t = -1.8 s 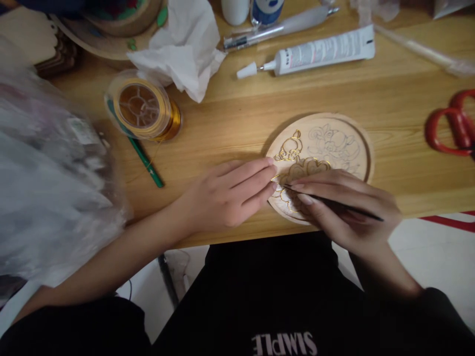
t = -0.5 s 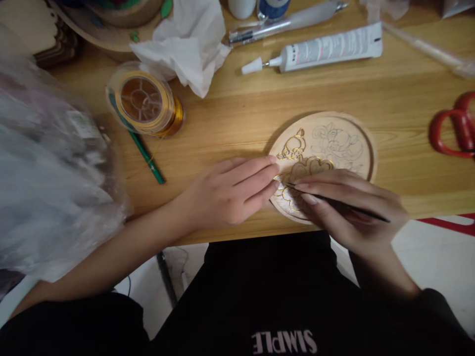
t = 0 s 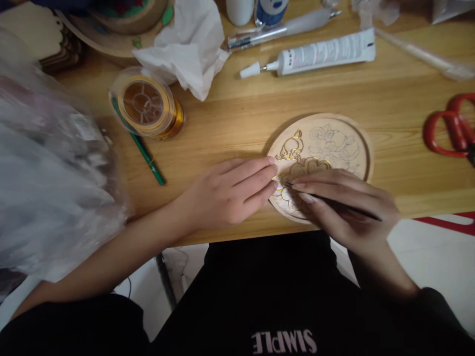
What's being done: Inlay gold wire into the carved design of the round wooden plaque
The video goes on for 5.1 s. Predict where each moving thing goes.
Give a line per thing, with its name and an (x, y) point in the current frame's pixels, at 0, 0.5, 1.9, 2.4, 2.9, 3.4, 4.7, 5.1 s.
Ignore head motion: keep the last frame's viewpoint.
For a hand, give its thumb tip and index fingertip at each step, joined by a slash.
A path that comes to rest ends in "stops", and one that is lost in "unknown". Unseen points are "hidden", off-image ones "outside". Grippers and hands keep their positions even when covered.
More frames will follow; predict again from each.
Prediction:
black tweezers: (333, 203) (333, 203) (343, 193) (326, 186) (324, 185) (325, 184) (324, 181) (322, 178)
left hand: (267, 194)/(273, 186) (266, 194)/(274, 186) (257, 181)/(278, 176) (260, 177)/(278, 170) (264, 179)/(280, 172) (268, 179)/(281, 172) (269, 179)/(277, 166) (272, 176)/(280, 159)
right hand: (302, 199)/(296, 192) (302, 198)/(294, 194) (320, 192)/(304, 176) (303, 182)/(297, 172) (303, 182)/(294, 173) (305, 179)/(294, 175) (304, 182)/(303, 177) (302, 175)/(301, 169)

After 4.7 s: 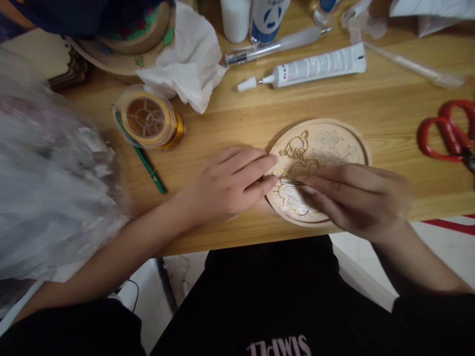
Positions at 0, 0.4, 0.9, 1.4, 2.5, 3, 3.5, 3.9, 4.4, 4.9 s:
right hand: (302, 189)/(301, 184) (300, 182)/(298, 177) (299, 182)/(296, 179) (299, 183)/(297, 180) (302, 183)/(296, 176) (302, 179)/(306, 181) (298, 181)/(304, 179) (302, 179)/(301, 178) (301, 184)/(298, 181) (303, 185)/(301, 186)

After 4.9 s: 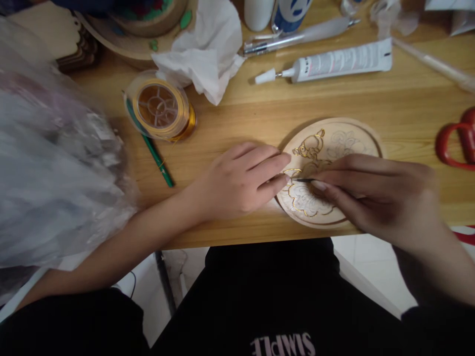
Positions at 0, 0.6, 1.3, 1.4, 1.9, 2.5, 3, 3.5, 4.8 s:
black tweezers: (338, 186) (338, 184) (336, 185) (336, 186) (336, 185) (468, 249) hidden hidden outside
left hand: (285, 180)/(295, 166) (283, 183)/(295, 170) (283, 181)/(295, 168) (283, 181)/(293, 169) (287, 182)/(292, 172) (353, 224)/(357, 225) unknown
right hand: (317, 186)/(314, 186) (318, 185)/(315, 180) (313, 184)/(310, 177) (315, 183)/(312, 178) (317, 183)/(309, 182) (409, 228)/(424, 234) unknown

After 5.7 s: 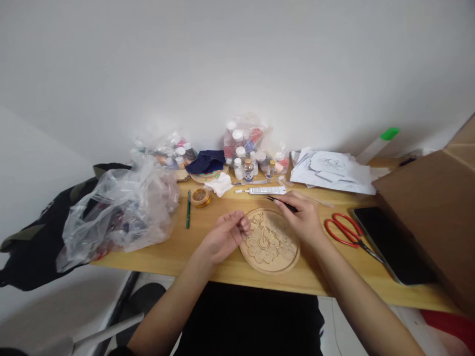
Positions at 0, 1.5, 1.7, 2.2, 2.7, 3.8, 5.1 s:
round wooden plaque: (269, 241) (269, 241) (269, 241) (271, 246) (261, 246) stops
black tweezers: (284, 204) (280, 204) (280, 207) (286, 206) (282, 209) (277, 215) (289, 197)
left hand: (246, 210)/(239, 222) (156, 301)/(155, 307) (200, 292)/(199, 295) (241, 233)/(247, 218) (247, 216)/(254, 214) (250, 223)/(255, 221) (244, 219)/(250, 218)
right hand: (276, 202)/(270, 201) (274, 202)/(271, 203) (273, 205)/(270, 206) (279, 205)/(276, 205) (274, 209)/(274, 207) (267, 215)/(269, 218) (277, 199)/(274, 195)

